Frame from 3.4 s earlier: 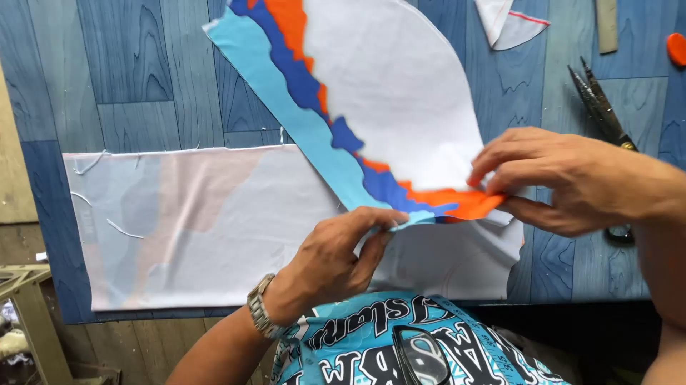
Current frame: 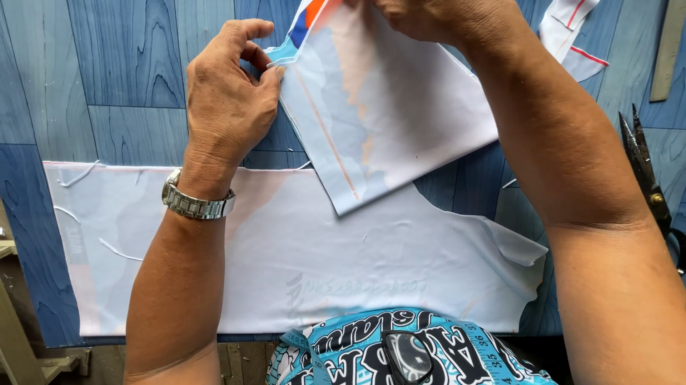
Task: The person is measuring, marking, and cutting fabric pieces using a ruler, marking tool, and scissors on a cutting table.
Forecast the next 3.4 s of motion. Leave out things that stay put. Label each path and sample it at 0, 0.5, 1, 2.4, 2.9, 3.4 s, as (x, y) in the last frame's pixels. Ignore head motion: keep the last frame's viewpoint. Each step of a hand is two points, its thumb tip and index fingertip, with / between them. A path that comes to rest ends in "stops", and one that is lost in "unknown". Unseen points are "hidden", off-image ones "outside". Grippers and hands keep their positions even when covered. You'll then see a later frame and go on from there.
white sleeve fabric with orange and blue print: (375, 107) (383, 110) (378, 110) (386, 107) (397, 109) (394, 102)
left hand: (273, 69)/(271, 31) (299, 11)/outside outside unknown

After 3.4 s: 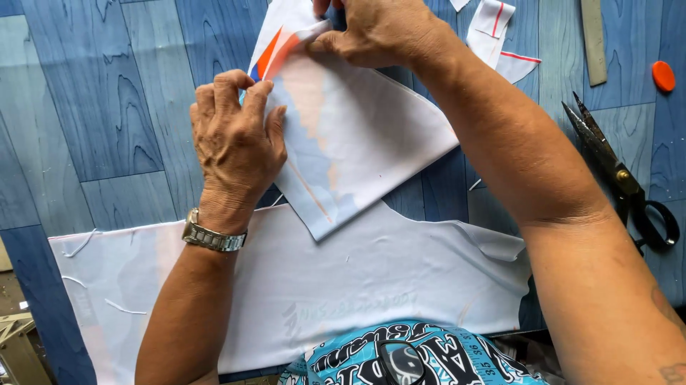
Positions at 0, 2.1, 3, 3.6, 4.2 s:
white sleeve fabric with orange and blue print: (345, 123) (339, 122) (333, 121) stops
left hand: (279, 108)/(266, 82) (267, 108)/(247, 87) (269, 132)/(259, 134) (245, 115)/(230, 85) (263, 127)/(261, 123)
right hand: (315, 45)/(323, 19) (308, 10)/(310, 6) (315, 2)/outside (306, 7)/outside outside

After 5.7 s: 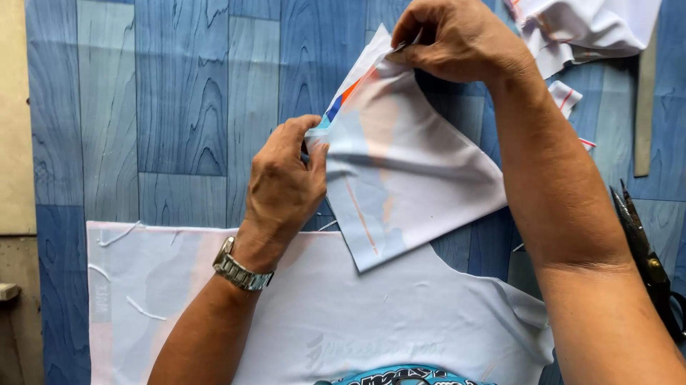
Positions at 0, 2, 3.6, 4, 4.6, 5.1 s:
white sleeve fabric with orange and blue print: (402, 160) (398, 164) (402, 150) (419, 142) (438, 139) (465, 151)
left hand: (317, 143)/(318, 121) (313, 138)/(316, 115) (374, 139)/(373, 113) (402, 106)/(401, 71) (427, 141)/(433, 82) (458, 214)/(471, 162)

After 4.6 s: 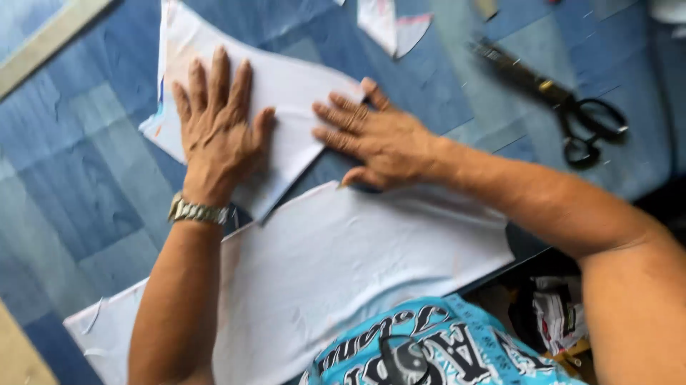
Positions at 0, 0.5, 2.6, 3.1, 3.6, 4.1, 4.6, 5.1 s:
small white fabric scrap with red lines: (391, 27) (391, 27) (391, 27) (391, 27) (394, 31) (419, 8) (344, 106) (287, 102)
left hand: (271, 111)/(244, 61) (324, 155)/(317, 106) (289, 134)/(273, 93) (202, 129)/(173, 92) (220, 126)/(207, 89) (260, 80)/(267, 62) (331, 112)/(302, 123) (251, 106)/(249, 100)
right hand: (344, 183)/(315, 128) (370, 157)/(349, 104) unknown

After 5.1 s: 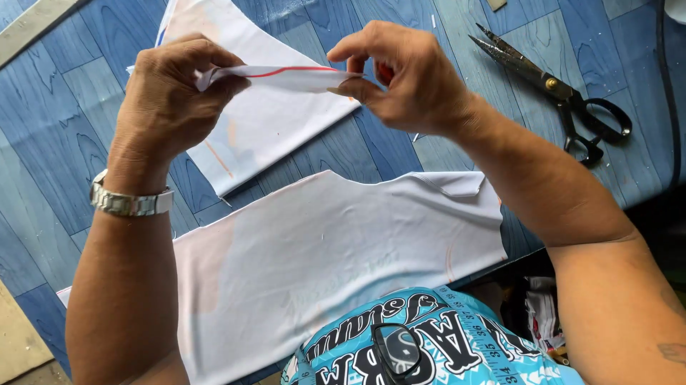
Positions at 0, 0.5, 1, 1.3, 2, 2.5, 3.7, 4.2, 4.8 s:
white sleeve fabric with orange and blue print: (257, 107) (257, 107) (257, 107) (257, 107) (257, 107) (245, 83) (244, 94) stops
small white fabric scrap with red lines: (281, 78) (288, 100) (296, 97) (294, 93) (152, 104) (56, 111) stops
orange tailor's chalk: hidden hidden hidden hidden hidden hidden (430, 108) (368, 93) (344, 105)
metal L-square ruler: (38, 24) (38, 24) (38, 24) (38, 24) (38, 24) hidden (318, 145) (315, 126) (320, 123)
left hand: (247, 82)/(244, 76) (233, 81)/(265, 83) (238, 78)/(264, 84) (243, 83)/(263, 86) unknown
right hand: (333, 86)/(334, 60) (358, 127)/(339, 121) (338, 135)/(335, 136) (350, 127)/(347, 126) unknown

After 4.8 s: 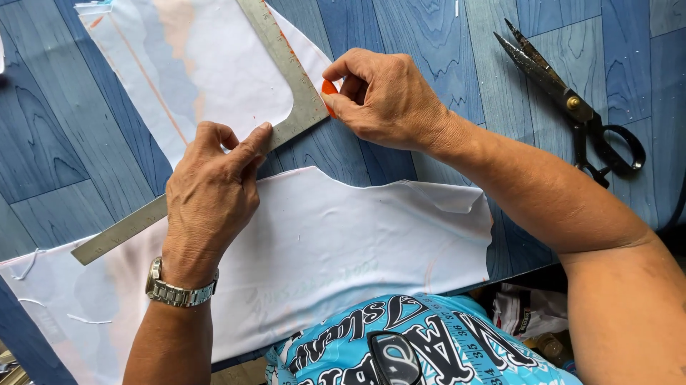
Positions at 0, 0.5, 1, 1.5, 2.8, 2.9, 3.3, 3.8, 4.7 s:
small white fabric scrap with red lines: (2, 56) hidden hidden hidden outside outside (182, 154) (285, 98) (265, 85)
orange tailor's chalk: (330, 94) (310, 52) (386, 71) (467, 91) (396, 86) (397, 69) (366, 43) (381, 114) (388, 130)
metal L-square ruler: (300, 112) (302, 105) (303, 106) (296, 114) outside stops
left hand: (248, 157)/(267, 135) (320, 109)/(278, 36) (325, 113)/(283, 43) (282, 136)/(276, 114) outside outside (178, 162)/(182, 135) (236, 71)/(268, 49) (302, 105)/(298, 76)
right hand: (327, 97)/(329, 90) (304, 48)/(307, 54) unknown

